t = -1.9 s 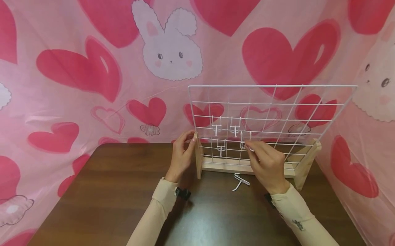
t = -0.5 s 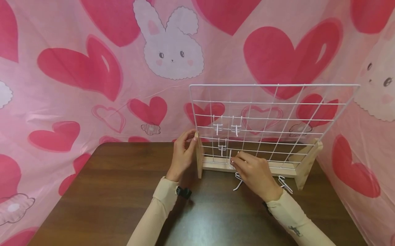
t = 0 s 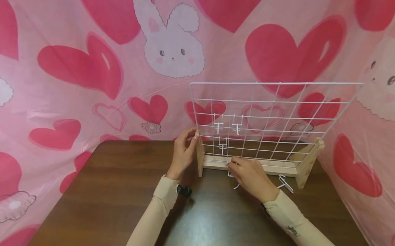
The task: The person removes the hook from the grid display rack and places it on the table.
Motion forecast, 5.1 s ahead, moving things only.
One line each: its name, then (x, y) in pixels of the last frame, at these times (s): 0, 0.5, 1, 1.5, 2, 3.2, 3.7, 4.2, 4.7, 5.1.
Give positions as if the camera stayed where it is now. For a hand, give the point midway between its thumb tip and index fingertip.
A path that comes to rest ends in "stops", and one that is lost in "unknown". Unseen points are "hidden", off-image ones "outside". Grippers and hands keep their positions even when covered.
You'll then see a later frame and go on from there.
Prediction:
white metal hook: (230, 171) (226, 178) (225, 181) (225, 182) (220, 178) (217, 179) (220, 178) (225, 177) stops
right hand: (229, 169) (227, 175) (225, 179) (225, 180) (222, 179) (224, 180) (216, 186) (218, 181) (222, 169) (226, 160)

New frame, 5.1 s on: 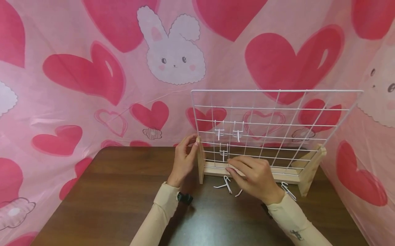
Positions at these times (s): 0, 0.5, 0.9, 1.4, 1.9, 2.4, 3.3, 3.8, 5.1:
white metal hook: (238, 133) (238, 133) (238, 133) (238, 133) (238, 132) (238, 131) (242, 128) (236, 138) (234, 154)
right hand: (227, 166) (237, 153) (239, 146) (237, 137) (238, 136) (238, 136) (241, 134) (236, 145) (234, 162)

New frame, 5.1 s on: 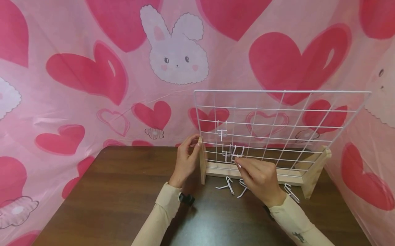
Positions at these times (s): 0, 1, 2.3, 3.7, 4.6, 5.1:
white metal hook: (237, 155) (233, 166) (220, 179) (213, 188) (207, 192) (204, 197)
right hand: (237, 163) (233, 174) (220, 185) (218, 199) (211, 199) (212, 198)

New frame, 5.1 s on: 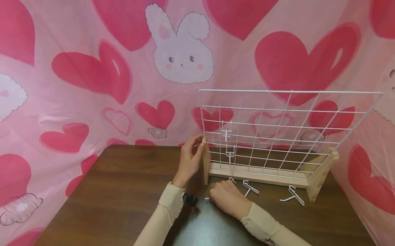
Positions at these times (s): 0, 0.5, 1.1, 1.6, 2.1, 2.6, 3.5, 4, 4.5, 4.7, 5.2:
right hand: (215, 199) (212, 201) (209, 194) (210, 180) (217, 166) (223, 157) (228, 138) (224, 138) (225, 137) stops

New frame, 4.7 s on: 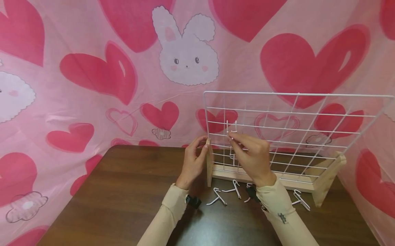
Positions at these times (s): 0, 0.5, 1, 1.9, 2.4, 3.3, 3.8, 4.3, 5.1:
white metal hook: (231, 131) (233, 131) (241, 133) (246, 141) (246, 149) (247, 165) (245, 173) (241, 182) (235, 192)
right hand: (230, 137) (231, 138) (239, 140) (244, 148) (244, 156) (245, 172) (244, 182) (241, 191) (237, 205)

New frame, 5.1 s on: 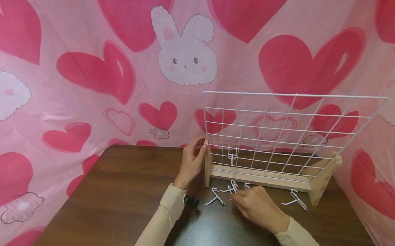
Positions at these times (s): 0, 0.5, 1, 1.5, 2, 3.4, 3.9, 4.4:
white metal hook: (233, 191) (232, 194) (231, 197) (231, 199) (230, 201) (227, 209) stops
right hand: (235, 204) (236, 207) (235, 211) (234, 213) (233, 215) (229, 221) (226, 217) (227, 199)

